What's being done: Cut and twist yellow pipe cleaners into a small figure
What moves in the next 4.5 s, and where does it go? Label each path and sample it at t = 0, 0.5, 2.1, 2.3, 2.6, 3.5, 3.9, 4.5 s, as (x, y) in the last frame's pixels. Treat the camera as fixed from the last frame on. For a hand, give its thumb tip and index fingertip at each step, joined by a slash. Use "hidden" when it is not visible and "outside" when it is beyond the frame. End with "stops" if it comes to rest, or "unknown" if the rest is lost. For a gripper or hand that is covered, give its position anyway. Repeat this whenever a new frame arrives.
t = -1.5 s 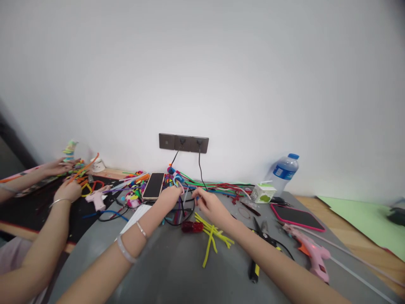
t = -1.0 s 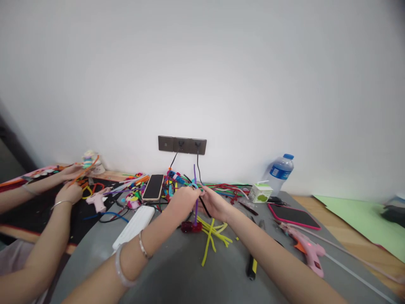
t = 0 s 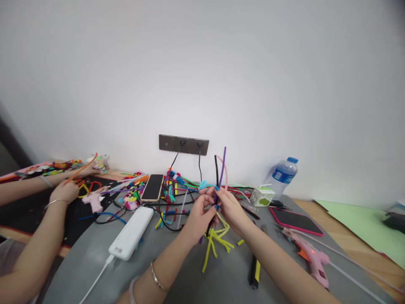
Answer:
bunch of purple, black and pink pipe cleaners: (219, 187) (235, 200) (194, 178) (202, 181) (213, 185) (234, 169) (223, 179) (226, 170)
short bent light blue pipe cleaner: (204, 185) (251, 176) (207, 216) (211, 215) (218, 214) (210, 214) stops
left hand: (220, 206)/(213, 204) (214, 214)/(217, 220) (206, 198)/(204, 196) unknown
right hand: (213, 188)/(209, 193) (256, 178)/(259, 182) (218, 236)/(213, 247) (218, 235)/(215, 239) (218, 214)/(218, 221) (229, 172)/(230, 177) (220, 180)/(215, 178) (226, 173)/(222, 169)

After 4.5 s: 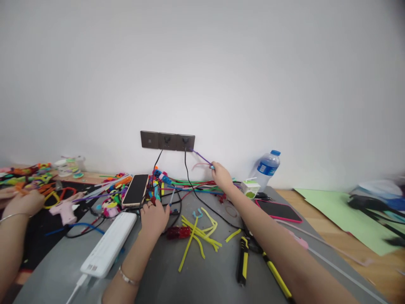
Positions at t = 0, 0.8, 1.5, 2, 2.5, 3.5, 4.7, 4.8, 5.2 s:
bunch of purple, black and pink pipe cleaners: (213, 167) (215, 150) (208, 193) (208, 190) hidden hidden hidden hidden hidden
bunch of red and black pipe cleaners: hidden hidden (171, 200) (172, 211) (196, 195) (208, 210) (194, 185) (188, 180) (162, 176)
left hand: (166, 207)/(157, 206) (163, 204)/(157, 204) (181, 221)/(180, 210) (188, 231)/(189, 211) (189, 198)/(188, 195) (200, 214)/(195, 194) (192, 192)/(195, 195) (191, 187)/(193, 189) (167, 181)/(167, 186)
right hand: (213, 170)/(209, 166) (214, 155)/(207, 154) (199, 194)/(200, 193) (173, 209)/(170, 209) (193, 194)/(195, 199) (198, 192)/(200, 199) (247, 174)/(248, 175) (252, 173)/(252, 173) (252, 182)/(252, 177)

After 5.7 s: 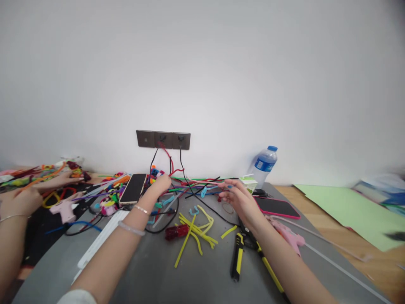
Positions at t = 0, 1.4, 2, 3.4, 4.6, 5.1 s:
bunch of red and black pipe cleaners: (170, 171) (194, 183) (197, 184) (197, 184) (203, 183) (203, 183)
gold-edged smartphone: (134, 188) (134, 188) (134, 188) (134, 188) hidden (131, 172)
left hand: (176, 182)/(175, 177) (187, 182)/(184, 183) (187, 184)/(186, 182) (182, 201)/(186, 194) unknown
right hand: (227, 186)/(226, 182) (201, 180)/(203, 182) (203, 185)/(204, 183) (193, 174)/(191, 174) (174, 194)/(168, 191) (162, 189)/(155, 189)

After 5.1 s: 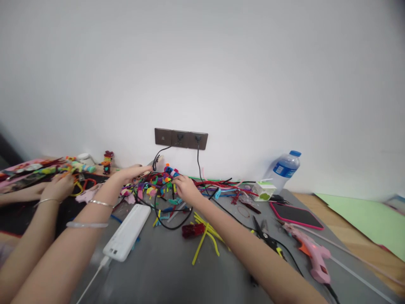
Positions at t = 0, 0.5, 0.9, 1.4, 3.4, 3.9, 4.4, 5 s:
gold-edged smartphone: (151, 167) (151, 160) (152, 155) (150, 151) (151, 177) (149, 179) stops
long purple pipe cleaner: hidden hidden hidden (159, 163) (212, 134) (266, 132) (221, 161) (248, 139)
long red pipe cleaner: hidden hidden hidden hidden (226, 168) (237, 170) (226, 180) (234, 182)
blue multicolored pipe cleaner figure: (172, 172) (172, 172) (172, 172) (172, 172) (172, 172) (172, 172) (176, 178) (181, 187)
right hand: (178, 186)/(171, 186) (154, 177)/(153, 180) (149, 176)/(147, 176) (166, 164)/(161, 163) (238, 143)/(235, 143) (262, 160)/(256, 159) (238, 175)/(242, 171) (275, 156)/(266, 159)

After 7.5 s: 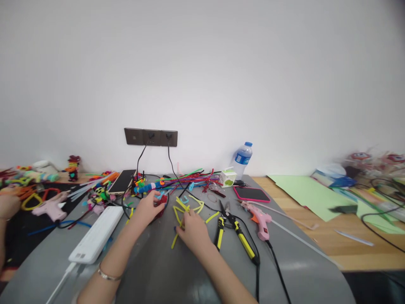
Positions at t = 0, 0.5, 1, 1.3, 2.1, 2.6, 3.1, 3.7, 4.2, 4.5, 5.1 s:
dark red pipe cleaner figure: (161, 201) (171, 190) (175, 182) (172, 182) (174, 187) (175, 187) (170, 190) stops
yellow pipe cleaner: (178, 234) (181, 207) (195, 181) (190, 176) (183, 174) (187, 176) (180, 176) (178, 174) (179, 175) (176, 178) (176, 177)
left hand: (164, 203)/(162, 197) (176, 192)/(176, 185) (179, 184)/(181, 177) (175, 185)/(177, 177) (173, 190)/(178, 186) (180, 186)/(182, 185) (171, 176)/(171, 176) (169, 173)/(169, 175) (173, 176)/(176, 178) (175, 178)/(176, 173) (172, 178)/(172, 175)
right hand: (181, 225)/(182, 222) (180, 222)/(181, 212) (192, 186)/(194, 187) (189, 182)/(189, 183) (185, 178)/(184, 181) (186, 176)/(185, 178) (176, 175)/(176, 176) (177, 174)/(176, 176) (178, 173)/(178, 175) (177, 174)/(176, 171) (176, 175)/(175, 177)

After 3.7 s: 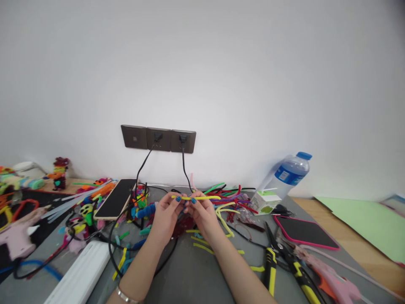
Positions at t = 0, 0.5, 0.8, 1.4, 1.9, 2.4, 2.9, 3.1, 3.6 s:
left hand: (182, 197)/(180, 197) (188, 202)/(191, 202) (191, 206)/(191, 194) (185, 204)/(185, 196) (188, 207)/(187, 202) (189, 206)/(189, 205) (182, 201)/(181, 197) (182, 202)/(182, 199) (192, 207)/(191, 210)

